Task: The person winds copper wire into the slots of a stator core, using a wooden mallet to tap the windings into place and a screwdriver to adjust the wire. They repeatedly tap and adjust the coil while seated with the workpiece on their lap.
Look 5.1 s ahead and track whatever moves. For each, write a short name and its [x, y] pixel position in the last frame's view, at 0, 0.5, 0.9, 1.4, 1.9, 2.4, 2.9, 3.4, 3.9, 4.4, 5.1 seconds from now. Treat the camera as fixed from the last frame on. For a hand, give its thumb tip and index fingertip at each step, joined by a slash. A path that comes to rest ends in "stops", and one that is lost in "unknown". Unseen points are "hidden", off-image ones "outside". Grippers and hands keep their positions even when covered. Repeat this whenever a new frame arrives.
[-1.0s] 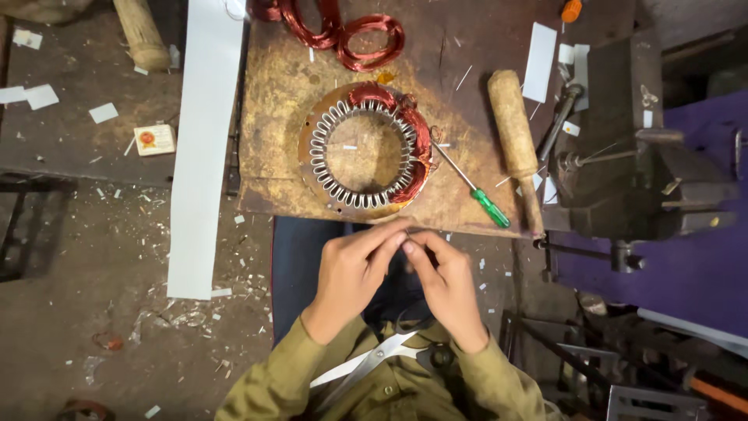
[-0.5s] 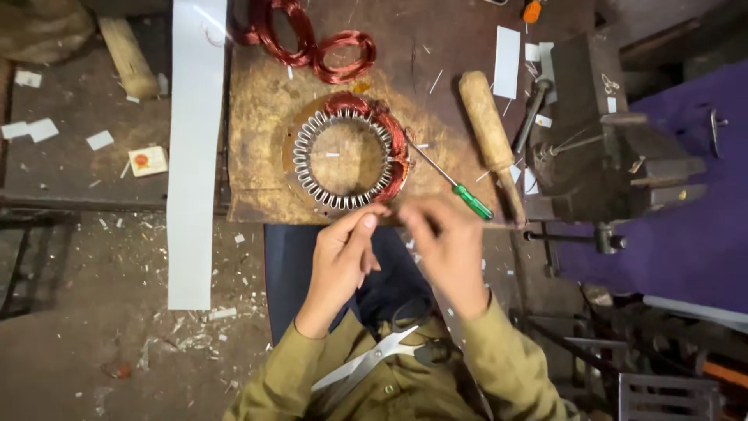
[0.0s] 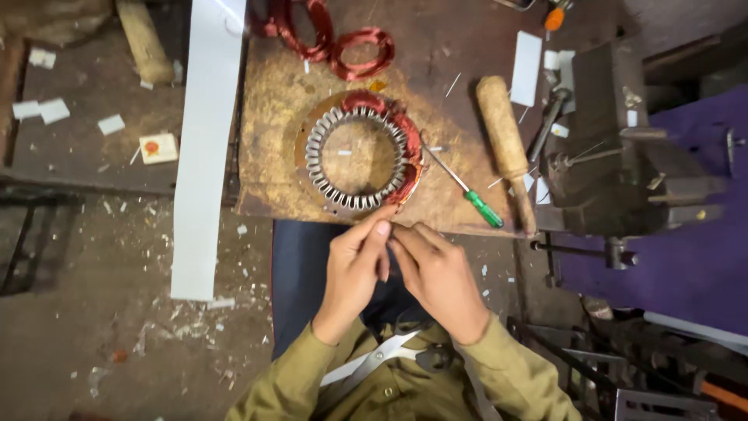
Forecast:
stator core with copper windings: [359, 154] [359, 154] [359, 154] [359, 154] [359, 154] [359, 154] [359, 154] [359, 154] [363, 163] [360, 155] [453, 207]
left hand: [382, 223]/[397, 211] [388, 224]/[398, 212] [385, 223]/[396, 214] [384, 224]/[392, 213] [385, 227]/[389, 209] [386, 232]/[392, 215] [404, 268]/[384, 221] [383, 211]/[382, 191] [388, 225]/[395, 207] [333, 135]/[310, 94] [470, 235]/[453, 162]
right hand: [404, 232]/[403, 219] [411, 225]/[410, 219] [406, 224]/[408, 221] [405, 231]/[407, 222] [400, 227]/[411, 217] [406, 215]/[403, 215] [396, 217]/[398, 203] [441, 191]/[410, 171] [445, 190]/[409, 188] [498, 182]/[499, 179] [475, 266]/[479, 247]

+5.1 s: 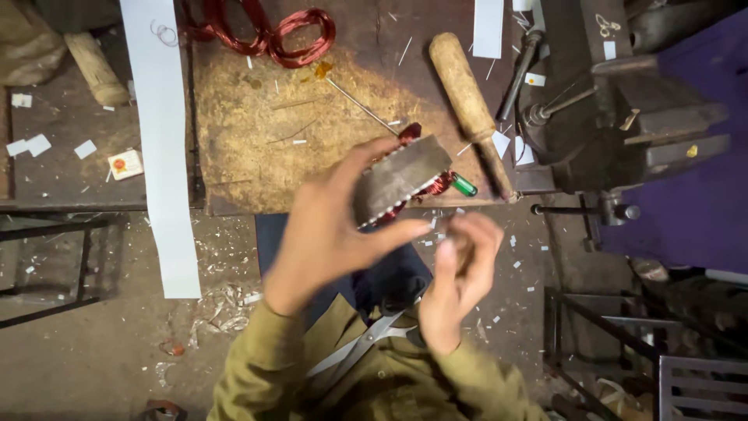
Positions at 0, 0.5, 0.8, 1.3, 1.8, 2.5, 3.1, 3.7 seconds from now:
stator core with copper windings: [401, 180] [372, 142] [403, 165] [387, 156] [339, 179] [356, 167] [380, 145] [365, 154]
dark metal rod tool with a rounded head: [519, 76] [519, 76] [519, 76] [519, 76] [519, 76] [519, 76] [531, 138] [546, 217]
left hand: [414, 208]/[388, 132] [290, 213]/[291, 187] [303, 138]/[315, 103] [316, 123]/[344, 144] [330, 201]/[317, 129] [357, 189]/[334, 147] [392, 173]/[361, 165] [374, 186]/[348, 168]
right hand: [442, 239]/[448, 219] [410, 143]/[412, 141] [439, 114]/[410, 111] [456, 197]/[462, 190] [375, 184]/[382, 163] [491, 102]/[503, 87] [499, 60]/[555, 9] [559, 186]/[549, 159]

